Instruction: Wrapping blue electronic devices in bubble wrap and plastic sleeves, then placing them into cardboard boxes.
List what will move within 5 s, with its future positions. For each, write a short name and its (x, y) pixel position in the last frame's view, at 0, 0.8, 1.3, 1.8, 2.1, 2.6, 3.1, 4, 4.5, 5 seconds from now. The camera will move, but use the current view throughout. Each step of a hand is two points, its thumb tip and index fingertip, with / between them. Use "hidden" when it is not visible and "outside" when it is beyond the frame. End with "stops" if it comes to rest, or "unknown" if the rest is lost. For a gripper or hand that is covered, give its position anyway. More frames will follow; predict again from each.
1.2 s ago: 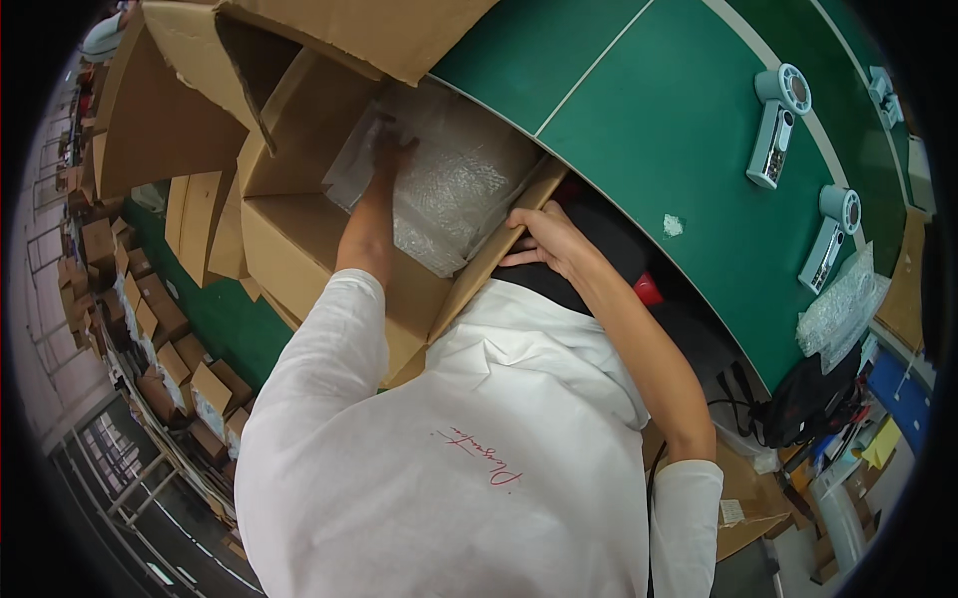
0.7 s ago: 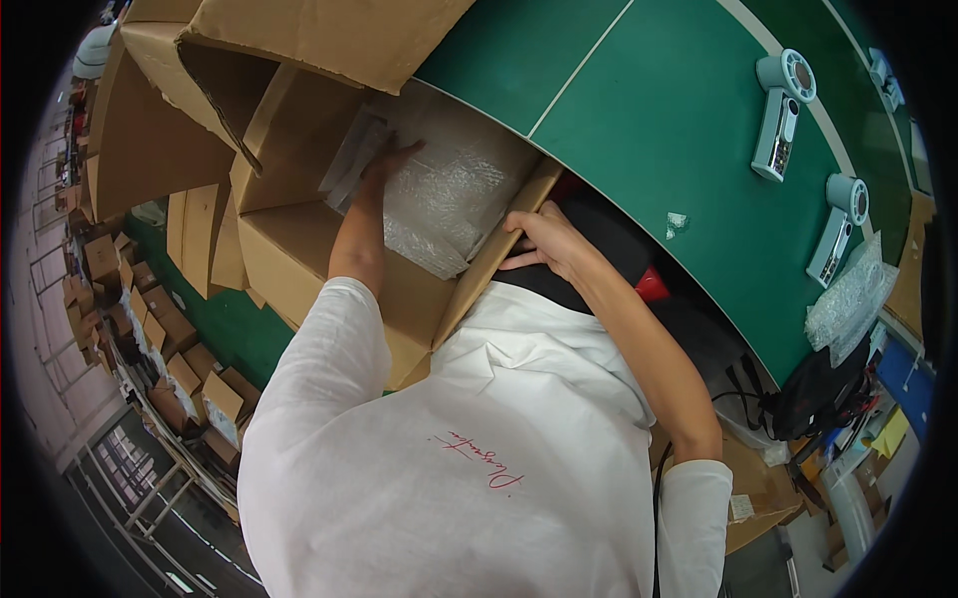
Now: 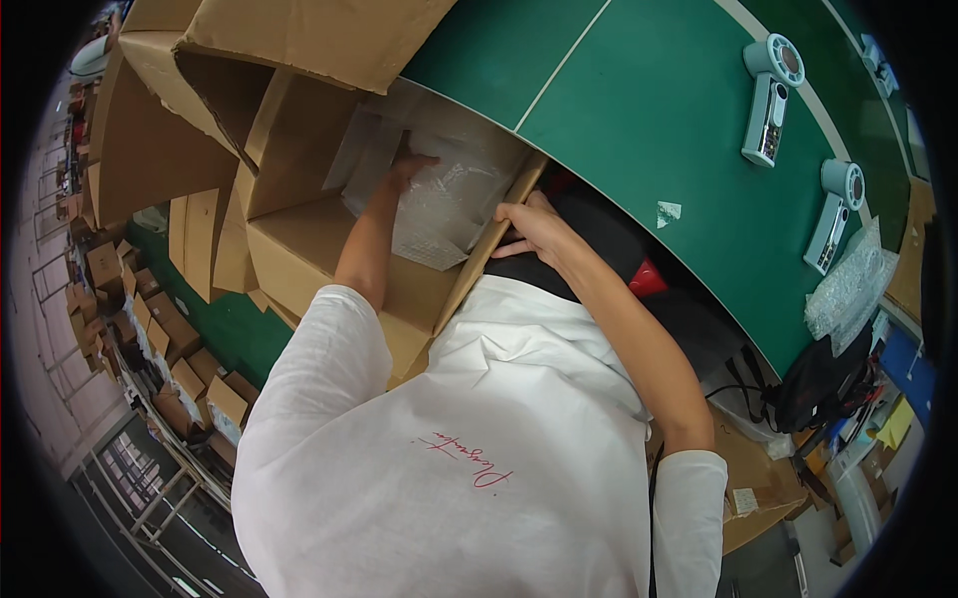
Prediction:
stack of bubble wrap sleeves: (442, 197) (363, 179) (564, 265) (771, 148) (677, 88) (707, 71) stops
single bubble wrap sleeve: hidden hidden hidden hidden outside (653, 7) (699, 207) (686, 193) (693, 200) (680, 186)
light blue handheld fan: (834, 214) (834, 214) (834, 214) (834, 214) (834, 214) (834, 214) (834, 214) (834, 214) (810, 286) (765, 273)
open brown cardboard box: (395, 224) (441, 197) stops
left hand: (432, 175)/(427, 145) (322, 203)/(330, 193) (448, 243)/(440, 174) outside outside outside (592, 160)/(576, 139) (728, 260)/(722, 250) (725, 244)/(722, 243) (728, 210)/(725, 218)
right hand: (497, 215)/(504, 204) (460, 164)/(464, 171) (767, 259)/(610, 216) (730, 175)/(728, 116) (688, 122)/(688, 93) (718, 113)/(772, 78) (755, 263)/(782, 225) (822, 233)/(843, 224) (791, 312)/(796, 276) (744, 310)/(767, 277)

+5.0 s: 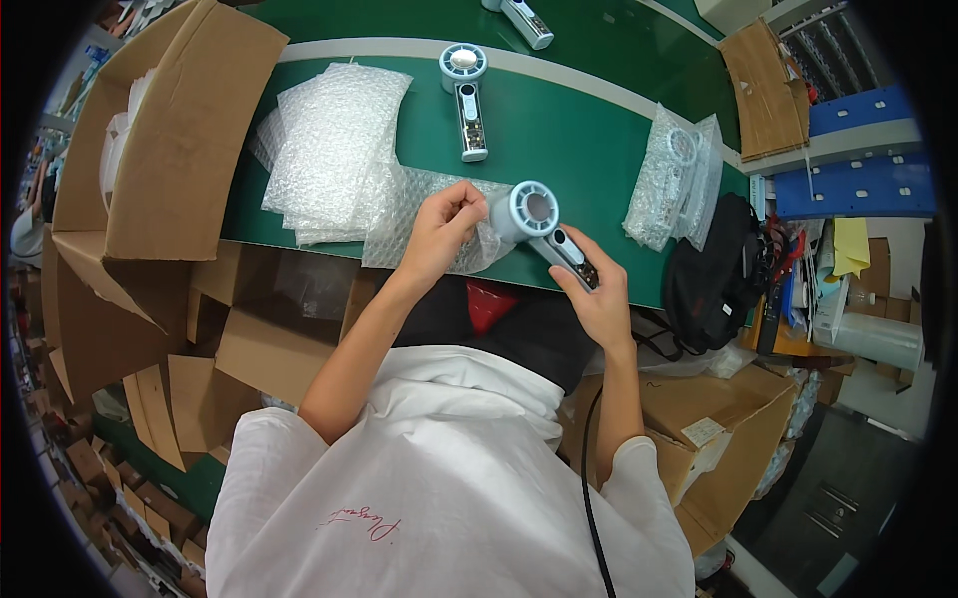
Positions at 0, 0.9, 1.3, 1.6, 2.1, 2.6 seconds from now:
single bubble wrap sleeve: (427, 220) (598, 210) (671, 269) (525, 229) (643, 155) (625, 173)
light blue handheld fan: (548, 233) (622, 272) (659, 277) (655, 218) (645, 158) (620, 172)
left hand: (481, 210)/(481, 217) (630, 316)/(630, 315) (668, 236)/(663, 243) (654, 238)/(647, 243) (375, 152)/(368, 130) (347, 193)/(331, 169)
right hand: (557, 274)/(561, 234) (662, 313)/(639, 279) (698, 286)/(752, 248) (615, 239)/(634, 211) (681, 155)/(684, 173) (631, 198)/(634, 219)

